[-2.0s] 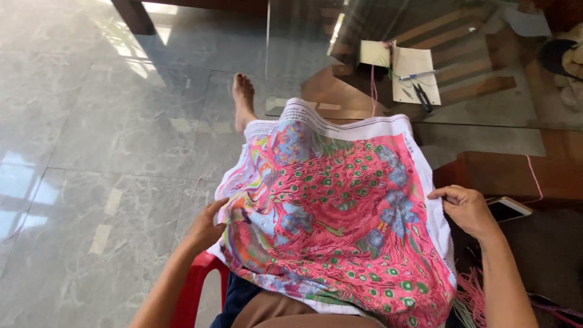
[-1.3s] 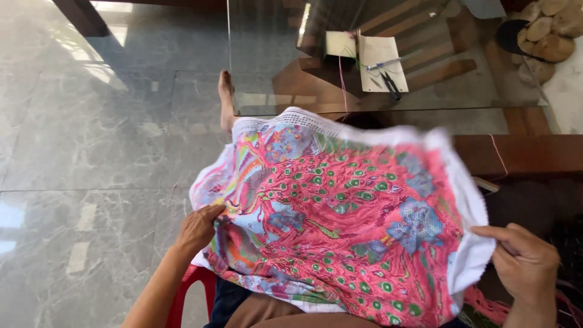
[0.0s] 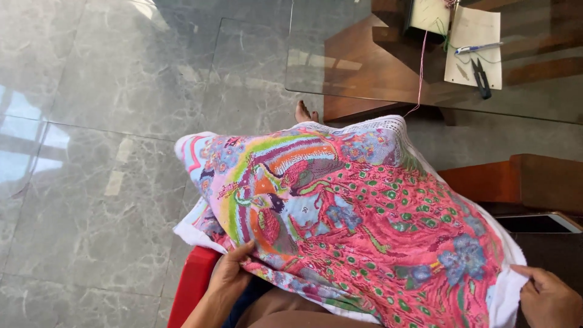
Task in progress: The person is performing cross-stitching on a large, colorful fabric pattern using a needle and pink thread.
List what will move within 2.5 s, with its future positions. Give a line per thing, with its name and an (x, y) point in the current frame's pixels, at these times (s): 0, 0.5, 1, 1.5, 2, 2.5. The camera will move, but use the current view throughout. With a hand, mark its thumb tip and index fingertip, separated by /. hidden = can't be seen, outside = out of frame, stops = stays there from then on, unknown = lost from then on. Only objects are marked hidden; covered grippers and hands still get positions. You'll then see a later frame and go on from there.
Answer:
colorful cross-stitch fabric: (342, 223) (342, 219) (328, 206) (332, 213) (304, 210) (315, 215)
left hand: (255, 242)/(252, 229) (285, 261)/(278, 245) (274, 231)/(283, 214) (307, 239)/(320, 232) (271, 264)/(272, 244) (304, 247)/(306, 237)
right hand: (531, 288)/(516, 266) (539, 218)/(524, 200) (330, 278)/(333, 275) (361, 319)/(369, 322) (348, 321)/(357, 321) (363, 324)/(378, 327)

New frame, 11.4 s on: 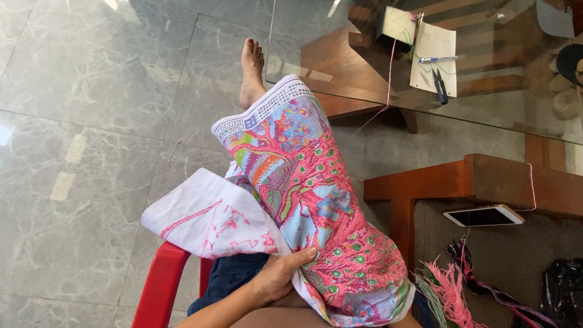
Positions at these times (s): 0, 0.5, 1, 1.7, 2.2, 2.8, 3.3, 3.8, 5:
colorful cross-stitch fabric: (305, 205) (301, 208) (296, 209) (288, 206) stops
needle with pink thread: hidden hidden hidden (303, 242) (367, 185) (418, 171) (319, 255) (312, 227) (326, 232)
left hand: (315, 251)/(320, 233) (315, 264)/(326, 242) (298, 272)/(314, 249) (286, 272)/(299, 250) (298, 253)/(305, 241) (295, 256)/(304, 249) (297, 257)/(304, 254) (298, 254)/(307, 255) (298, 256)/(306, 245)

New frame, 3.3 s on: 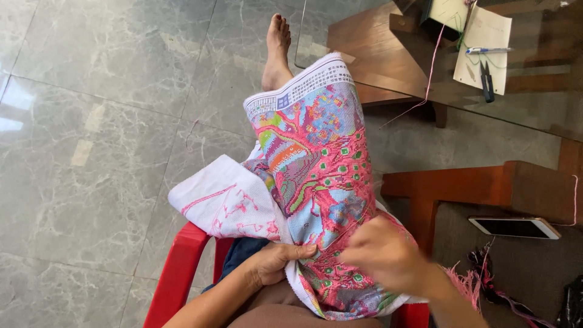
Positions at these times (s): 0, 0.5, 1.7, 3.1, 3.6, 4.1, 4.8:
needle with pink thread: (343, 255) (336, 224) (350, 230) (349, 293) (377, 305) (414, 320) (360, 257)
left hand: (315, 250)/(322, 247) (316, 248)/(325, 249) (317, 251)/(325, 239) (327, 269)/(336, 248) (326, 267)/(335, 244) (334, 254)/(341, 242) (338, 251)/(345, 245)
right hand: (349, 253)/(342, 259) (333, 247)/(323, 247) (335, 253)/(326, 248) (350, 325)/(338, 305) unknown

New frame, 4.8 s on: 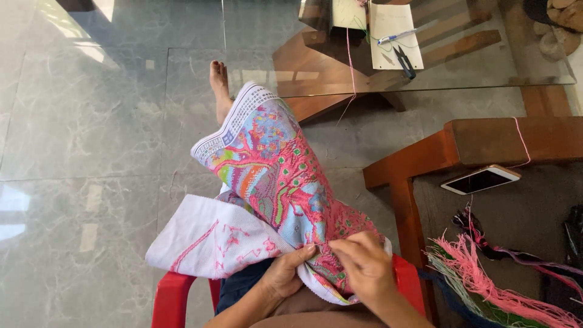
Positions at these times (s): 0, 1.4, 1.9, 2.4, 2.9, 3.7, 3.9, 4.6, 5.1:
needle with pink thread: (328, 245) (328, 243) (330, 238) (331, 241) (328, 244) (322, 247) (322, 248) (320, 249) (296, 252)
left hand: (316, 247)/(325, 241) (319, 244)/(328, 240) (323, 242)/(328, 240) (324, 237)/(328, 237) (323, 241)/(332, 241) (317, 247)/(318, 248) (318, 248)/(318, 248) (317, 248)/(322, 248) (292, 243)/(299, 240)
right hand: (338, 251)/(333, 244) (334, 247)/(329, 239) (336, 244)/(331, 238) (333, 249)/(333, 244) (330, 250)/(331, 245) (324, 255)/(324, 248) (324, 255)/(325, 249) (323, 255)/(324, 249) (300, 258)/(301, 250)

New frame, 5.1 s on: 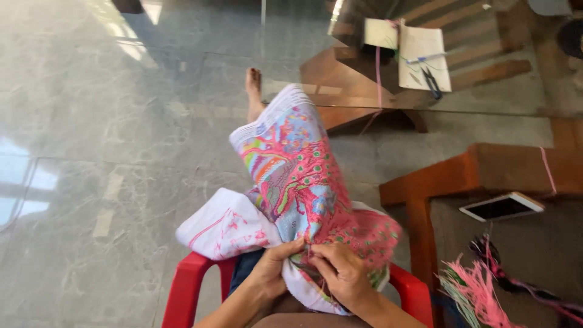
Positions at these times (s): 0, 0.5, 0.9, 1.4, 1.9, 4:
needle with pink thread: (310, 252) (308, 263) (313, 260) (314, 259) (317, 257) (388, 146)
left hand: (306, 244)/(313, 243) (302, 250)/(313, 249) (309, 250)/(319, 249) (310, 252)/(317, 248) (309, 255)/(318, 251) (292, 251)/(300, 241)
right hand: (313, 260)/(315, 251) (304, 259)/(317, 258) (313, 259)/(318, 264) (311, 258)/(321, 261) (314, 256)/(323, 253) (443, 108)/(441, 122)

